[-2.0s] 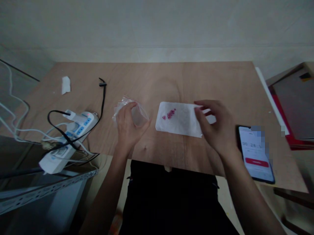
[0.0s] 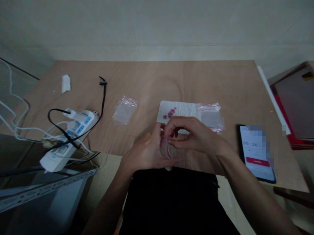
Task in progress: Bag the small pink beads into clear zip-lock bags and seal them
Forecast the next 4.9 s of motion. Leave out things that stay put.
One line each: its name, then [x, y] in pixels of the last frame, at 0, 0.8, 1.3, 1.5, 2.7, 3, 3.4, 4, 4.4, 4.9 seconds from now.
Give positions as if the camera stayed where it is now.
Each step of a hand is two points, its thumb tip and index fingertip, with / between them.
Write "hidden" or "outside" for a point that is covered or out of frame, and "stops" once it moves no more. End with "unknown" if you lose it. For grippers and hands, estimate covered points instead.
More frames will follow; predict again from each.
clear zip-lock bag: [168, 149] [168, 150] [168, 151] [168, 149] [163, 146] [163, 144] [164, 143] [164, 136] [164, 134] [166, 137]
right hand: [168, 142]/[167, 142] [169, 137]/[170, 138] [169, 140]/[172, 141] [168, 137]/[172, 136] [166, 147]/[160, 149] [167, 142]/[160, 143] [166, 140]/[158, 141] [170, 140]/[166, 137] [171, 138]/[167, 140] [169, 138]/[170, 141]

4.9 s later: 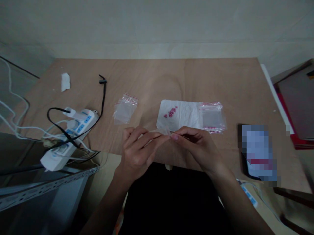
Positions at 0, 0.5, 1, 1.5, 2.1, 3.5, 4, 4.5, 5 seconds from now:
clear zip-lock bag: [167, 137] [163, 137] [157, 156] [162, 148] [162, 151] [155, 144] [155, 144] [151, 132] [130, 133]
left hand: [159, 140]/[168, 137] [161, 138]/[163, 139] [159, 136]/[161, 140] [167, 146]/[166, 136] [157, 149]/[163, 141] [164, 146]/[157, 139] [163, 146]/[158, 138] [161, 133]/[154, 125] [144, 129]/[134, 127]
right hand: [170, 138]/[171, 141] [165, 149]/[167, 141] [170, 144]/[164, 146] [167, 160]/[160, 142] [159, 146]/[158, 148] [178, 106]/[177, 110] [178, 107]/[175, 109] [160, 123]/[157, 121] [148, 113]/[145, 110]

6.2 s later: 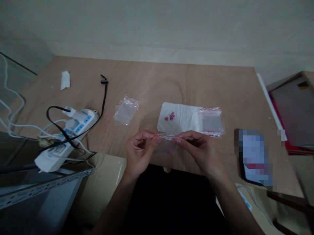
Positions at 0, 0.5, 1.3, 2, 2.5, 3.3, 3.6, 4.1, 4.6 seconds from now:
clear zip-lock bag: [166, 144] [176, 146] [183, 146] [213, 123] stops
clear zip-lock bag: hidden hidden hidden hidden hidden hidden [134, 107] [134, 108] [148, 136]
left hand: [161, 136]/[158, 142] [179, 139]/[176, 143] [177, 135]/[179, 139] [136, 111]/[124, 103] [134, 111]/[127, 105] [135, 112]/[125, 104] [144, 108]/[131, 100] [144, 111]/[129, 97] [162, 139]/[157, 114]
right hand: [174, 140]/[175, 136] [182, 142]/[180, 142] [195, 139]/[189, 145] [220, 110]/[228, 101] [182, 112]/[179, 109] [161, 110]/[155, 107] [177, 116]/[174, 113] [176, 117]/[173, 114] [151, 133]/[143, 134]

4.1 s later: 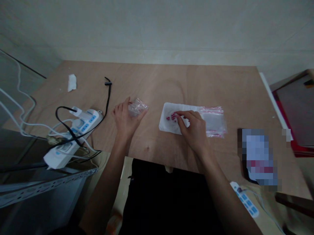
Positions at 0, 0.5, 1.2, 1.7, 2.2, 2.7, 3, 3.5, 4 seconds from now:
clear zip-lock bag: [136, 108] [150, 134] [135, 143] [139, 139] [169, 145] [175, 144] [165, 140] [168, 134] [164, 136]
left hand: [146, 111]/[131, 97] [163, 137]/[158, 112] [127, 120]/[126, 112] [141, 134]/[142, 119] [179, 159]/[176, 132] [175, 149]/[177, 140] [172, 143]/[166, 134] [180, 141]/[173, 132] [175, 138]/[166, 134]
right hand: [177, 116]/[174, 113] [152, 132]/[145, 133] [145, 136]/[141, 136] [147, 135]/[144, 136] [177, 142]/[177, 144] [175, 145]/[173, 143] [175, 121]/[176, 119] [172, 138]/[169, 139] [176, 115]/[174, 115]

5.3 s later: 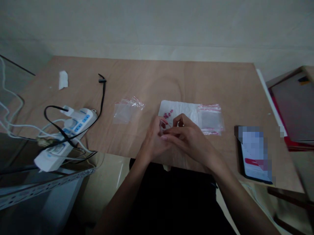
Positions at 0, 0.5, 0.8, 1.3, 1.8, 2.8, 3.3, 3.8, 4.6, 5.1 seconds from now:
clear zip-lock bag: [162, 129] [171, 131] [172, 131] [172, 136] [178, 139] [186, 137] [216, 119] stops
clear zip-lock bag: hidden hidden hidden hidden hidden [139, 105] [138, 106] [143, 111] [149, 113] [159, 124]
left hand: [176, 136]/[167, 125] [167, 124]/[164, 127] [169, 123]/[167, 126] [174, 129]/[172, 130] [177, 130]/[175, 135] [171, 125]/[172, 128] [146, 109]/[134, 98] [150, 110]/[143, 103] [151, 115]/[153, 111] [169, 133]/[160, 108]
right hand: [164, 137]/[164, 139] [178, 126]/[177, 122] [179, 125]/[179, 129] [175, 129]/[174, 130] [180, 132]/[176, 133] [193, 124]/[190, 124] [222, 107]/[229, 102] [185, 106]/[180, 104] [157, 110]/[154, 110] [159, 126]/[156, 123]

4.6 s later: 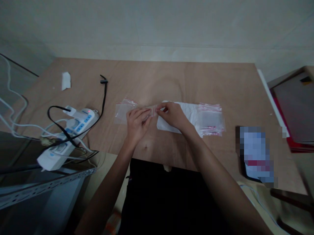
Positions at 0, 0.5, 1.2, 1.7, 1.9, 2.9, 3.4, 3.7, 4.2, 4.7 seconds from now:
clear zip-lock bag: [149, 113] [158, 124] [156, 131] [157, 129] [171, 130] [189, 148] [185, 146] [183, 148] [185, 149] [183, 147]
small pink beads: hidden hidden [170, 114] [169, 113] [171, 119] [183, 157] hidden hidden hidden hidden
left hand: [151, 115]/[153, 111] [168, 133]/[160, 108] [165, 130]/[161, 125] [167, 128]/[162, 122] [178, 131]/[176, 121] [181, 141]/[182, 144] [178, 143]/[177, 146] [183, 146]/[182, 148] [183, 147]/[184, 148] [180, 146]/[178, 146]
right hand: [157, 110]/[154, 110] [159, 126]/[155, 123] [173, 113]/[167, 113] [170, 111]/[167, 113] [174, 127]/[168, 129] [196, 146]/[194, 139] [188, 146]/[187, 144] [186, 146]/[185, 149] stops

